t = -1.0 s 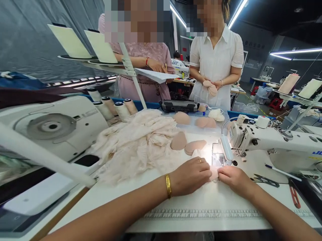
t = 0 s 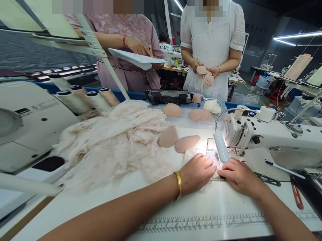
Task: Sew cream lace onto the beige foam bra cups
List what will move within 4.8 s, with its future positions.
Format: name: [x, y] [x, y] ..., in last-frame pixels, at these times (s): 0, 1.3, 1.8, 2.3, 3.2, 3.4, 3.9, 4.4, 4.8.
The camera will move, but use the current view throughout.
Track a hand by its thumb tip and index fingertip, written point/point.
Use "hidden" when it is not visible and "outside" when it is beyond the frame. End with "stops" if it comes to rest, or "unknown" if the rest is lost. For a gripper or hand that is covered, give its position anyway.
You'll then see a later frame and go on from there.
beige foam bra cup: [214, 171] [214, 160] [218, 170] [218, 188] [217, 203] [217, 202] [219, 200] [219, 172] [219, 171]
cream lace piece: [206, 181] [213, 170] [215, 180] [207, 197] [208, 208] [209, 206] [211, 194] [219, 197] [221, 193]
left hand: [212, 172]/[213, 172] [215, 160]/[213, 163] [206, 176]/[212, 168] [189, 217]/[196, 218] [210, 189]/[212, 184] [209, 185]/[212, 183] [217, 207]/[223, 196] [207, 185]/[208, 188] [208, 184]/[209, 187]
right hand: [228, 173]/[220, 178] [228, 167]/[222, 169] [217, 171]/[218, 163] [230, 189]/[233, 174] [228, 201]/[233, 177] [226, 200]/[232, 176] [220, 224]/[228, 176] [229, 166]/[220, 171] [230, 166]/[222, 170]

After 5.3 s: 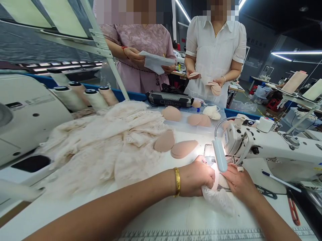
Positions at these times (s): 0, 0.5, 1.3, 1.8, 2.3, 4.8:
beige foam bra cup: [216, 178] [217, 178] [214, 171] [215, 171] [219, 170] [220, 175]
cream lace piece: [217, 198] [218, 196] [214, 185] [218, 181] [222, 176] [218, 180]
left hand: [204, 190]/[203, 193] [205, 188]/[204, 191] [205, 175]/[203, 181] [210, 169]/[206, 175] unknown
right hand: [229, 175]/[218, 175] [230, 175]/[219, 174] [224, 187]/[216, 192] [232, 178]/[224, 179] [234, 170]/[228, 169] [234, 170]/[230, 168]

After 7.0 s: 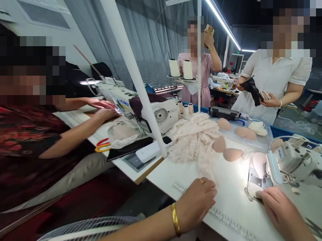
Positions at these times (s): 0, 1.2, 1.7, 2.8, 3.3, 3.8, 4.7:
beige foam bra cup: [233, 154] [233, 154] [233, 154] [241, 179] [250, 208] [249, 187] [257, 184]
cream lace piece: hidden [241, 191] [239, 192] [251, 213] [239, 227] [246, 195] [251, 194]
left hand: [211, 196]/[218, 192] [240, 175]/[234, 173] [241, 178]/[237, 176] [238, 167]/[237, 169] [251, 223]/[260, 202] [244, 187]/[242, 187] [253, 183]/[249, 185]
right hand: [264, 201]/[257, 196] [257, 196]/[244, 184] [257, 186]/[253, 193] [270, 186]/[261, 186] [261, 216]/[257, 196] [257, 189]/[252, 194] [269, 193]/[258, 191]

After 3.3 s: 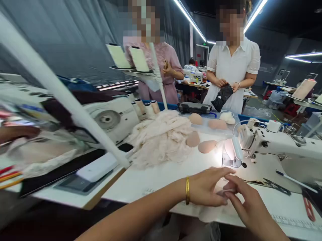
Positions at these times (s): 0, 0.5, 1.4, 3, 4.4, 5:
beige foam bra cup: [221, 189] [222, 173] [228, 168] [228, 162] [222, 174] [221, 188]
cream lace piece: [214, 209] [220, 180] [225, 178] [227, 172] [215, 173] [214, 185]
left hand: [223, 201]/[229, 181] [217, 174]/[215, 174] [225, 169]/[223, 171] [229, 162]/[228, 162] [220, 184]/[225, 185] [220, 188]/[225, 173]
right hand: [230, 192]/[226, 177] [228, 172]/[225, 177] [238, 172]/[230, 173] [239, 169]/[235, 171] [223, 177]/[223, 170] [235, 180]/[232, 168]

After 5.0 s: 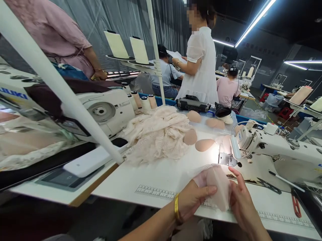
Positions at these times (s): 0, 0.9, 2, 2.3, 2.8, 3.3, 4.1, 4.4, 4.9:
beige foam bra cup: [218, 186] [221, 181] [229, 176] [230, 174] [230, 174] [228, 165] [227, 161] [227, 161] [228, 166]
cream lace piece: [210, 183] [212, 180] [229, 193] [231, 191] [230, 191] [228, 179] [229, 173] stops
left hand: [218, 187]/[222, 172] [220, 167]/[220, 168] [218, 179]/[222, 183] [219, 178]/[223, 182] [217, 177]/[223, 182] [217, 168]/[220, 171] [215, 163]/[220, 165] [214, 164]/[220, 166] [220, 178]/[223, 166]
right hand: [232, 179]/[228, 168] [226, 186]/[232, 172] [236, 169]/[229, 170] [237, 168]/[230, 169] [238, 169]/[231, 170] [240, 170]/[235, 173] [242, 163]/[237, 163] [242, 165]/[236, 163] [240, 166]/[235, 168]

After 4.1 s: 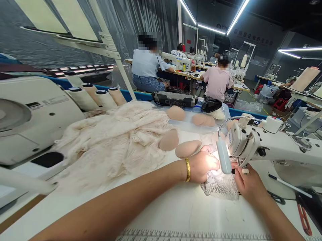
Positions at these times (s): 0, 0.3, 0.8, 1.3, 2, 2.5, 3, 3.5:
beige foam bra cup: [218, 169] [219, 169] [220, 175] [223, 179] [221, 175] stops
left hand: [203, 173]/[209, 175] [202, 174]/[210, 177] [210, 193]/[214, 176] [207, 177]/[217, 180] [209, 171]/[218, 172] [208, 171]/[218, 172] [206, 173]/[219, 173] [212, 174]/[215, 174]
right hand: [238, 170]/[231, 171] [237, 174]/[230, 171] [235, 174]/[229, 177] [236, 174]/[231, 181] [233, 173]/[226, 168] [237, 169]/[234, 170] stops

